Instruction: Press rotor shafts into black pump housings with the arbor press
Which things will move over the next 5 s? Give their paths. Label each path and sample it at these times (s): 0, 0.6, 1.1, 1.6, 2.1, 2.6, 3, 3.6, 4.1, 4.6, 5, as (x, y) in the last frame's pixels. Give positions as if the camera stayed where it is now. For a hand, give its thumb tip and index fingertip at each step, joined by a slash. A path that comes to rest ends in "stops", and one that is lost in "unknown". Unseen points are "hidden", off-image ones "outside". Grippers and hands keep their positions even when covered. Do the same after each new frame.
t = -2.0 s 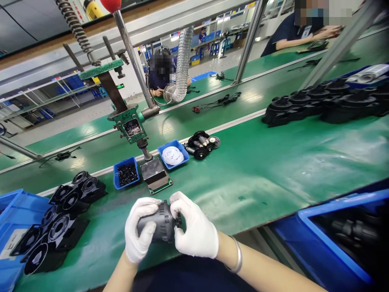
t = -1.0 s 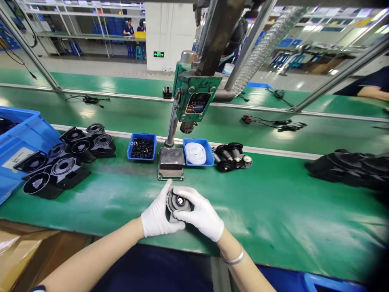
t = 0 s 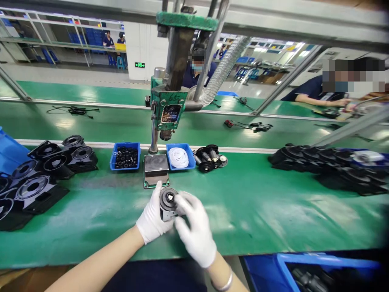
black pump housing: (168, 206) (175, 204) (189, 202) (184, 209) (179, 205) (180, 205) (180, 205) (180, 205) (179, 200) (181, 204) (179, 207)
rotor shaft with black impeller: (170, 198) (175, 197) (190, 196) (183, 201) (179, 198) (180, 199) (180, 200) (180, 200) (180, 195) (181, 197) (181, 200)
white sealing ring: hidden hidden hidden hidden hidden hidden hidden hidden (199, 148) (181, 195) (181, 200)
right hand: (182, 216)/(178, 200) (167, 222)/(168, 206) (184, 219)/(181, 204) (181, 223)/(183, 199) (218, 203)/(202, 203) (203, 196)/(195, 186) (203, 192)/(196, 186) (183, 157)/(182, 158) (195, 152)/(194, 153) (188, 195)/(185, 194) (182, 219)/(185, 213)

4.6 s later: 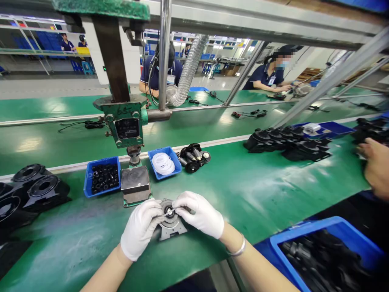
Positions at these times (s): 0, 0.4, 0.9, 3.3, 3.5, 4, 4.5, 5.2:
black pump housing: (171, 221) (170, 223) (170, 215) hidden (165, 225) (147, 232) (150, 230) (142, 236)
rotor shaft with black impeller: (170, 212) (170, 214) (170, 207) hidden (165, 215) (147, 223) (150, 223) hidden
white sealing ring: (170, 210) (170, 214) (170, 209) hidden (164, 217) (146, 225) (150, 224) hidden
black pump cover with spout: hidden hidden hidden outside outside (181, 231) (178, 226) (148, 223)
left hand: (160, 217)/(163, 214) (158, 233)/(162, 233) (177, 227)/(158, 190) unknown
right hand: (177, 208)/(173, 208) (175, 238)/(178, 228) (184, 212)/(182, 190) unknown

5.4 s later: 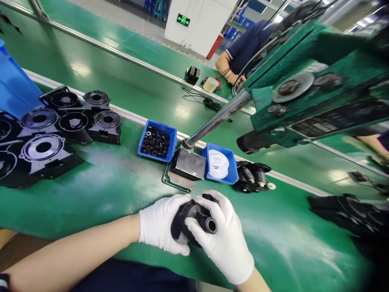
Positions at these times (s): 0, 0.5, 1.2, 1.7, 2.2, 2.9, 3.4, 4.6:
black pump housing: (181, 225) (180, 225) (185, 231) (207, 197) (213, 169) (211, 169) (214, 165) (186, 224)
black pump cover with spout: (198, 221) (197, 221) (198, 223) (214, 179) (221, 158) (220, 157) (223, 153) (192, 212)
left hand: (188, 255)/(196, 207) (188, 254)/(193, 196) (188, 243)/(203, 211) (200, 210)/(219, 169) (213, 181)/(222, 144) (215, 181)/(218, 141) (219, 185)/(215, 141) (184, 241)/(191, 196)
right hand: (189, 217)/(197, 201) (190, 218)/(196, 201) (189, 216)/(198, 191) unknown

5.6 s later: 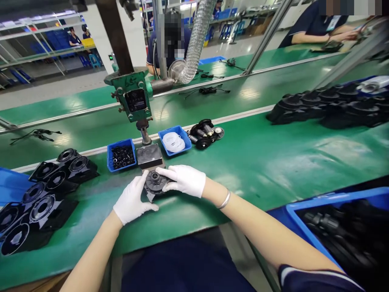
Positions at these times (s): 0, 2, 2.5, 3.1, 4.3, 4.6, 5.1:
black pump housing: (154, 188) (200, 186) (262, 156) (355, 124) stops
black pump cover with spout: (156, 179) (199, 174) (268, 147) (361, 112) stops
rotor shaft with black impeller: hidden hidden hidden hidden (229, 160) (211, 185) (187, 186)
left hand: (157, 205)/(148, 169) (195, 180)/(188, 166) (207, 179)/(216, 174) (209, 176)/(219, 175) (214, 173)/(213, 167) (213, 178)/(209, 184) (178, 180)/(182, 181)
right hand: (162, 190)/(156, 170) (211, 171)/(202, 164) (265, 158)/(287, 143) (293, 142)/(301, 138) (225, 167)/(220, 154) (211, 192)/(201, 163) (201, 189)/(192, 171)

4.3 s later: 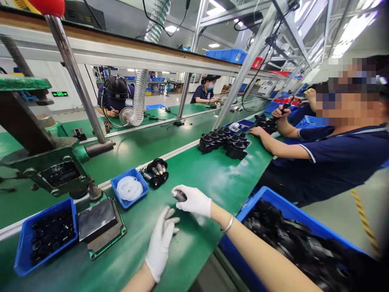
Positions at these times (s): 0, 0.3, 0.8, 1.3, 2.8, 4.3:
rotor shaft with black impeller: (181, 195) (169, 235) (143, 252) (138, 258) (132, 269) (124, 284)
left hand: (169, 218)/(169, 208) (169, 228)/(168, 234) (131, 249)/(139, 244) (125, 255)/(134, 252) (114, 273)/(125, 259) outside/(109, 286)
right hand: (179, 204)/(173, 191) (171, 245)/(157, 210) (158, 250)/(148, 225) (152, 257)/(143, 231) (146, 276)/(136, 266) (133, 287)/(136, 261)

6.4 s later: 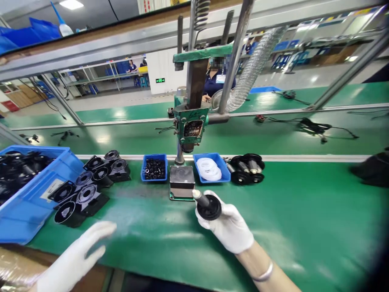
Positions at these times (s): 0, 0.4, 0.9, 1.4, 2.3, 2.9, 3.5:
rotor shaft with black impeller: (205, 204) (200, 202) (202, 200) (203, 202) (203, 201) (201, 205) (196, 209)
small black rubber cap: hidden hidden (156, 167) (184, 192) (188, 193) (186, 198) (182, 203)
left hand: (107, 241)/(110, 236) (154, 175)/(159, 173) (164, 173)/(160, 170) (184, 190)/(180, 186) (196, 199)/(186, 183) (177, 212)/(182, 185) (183, 226)/(176, 192)
right hand: (217, 206)/(207, 196) (209, 203)/(204, 198) (209, 201)/(209, 197) (215, 206)/(211, 199) (211, 213)/(215, 201) (208, 211)/(213, 203) (203, 211)/(203, 205)

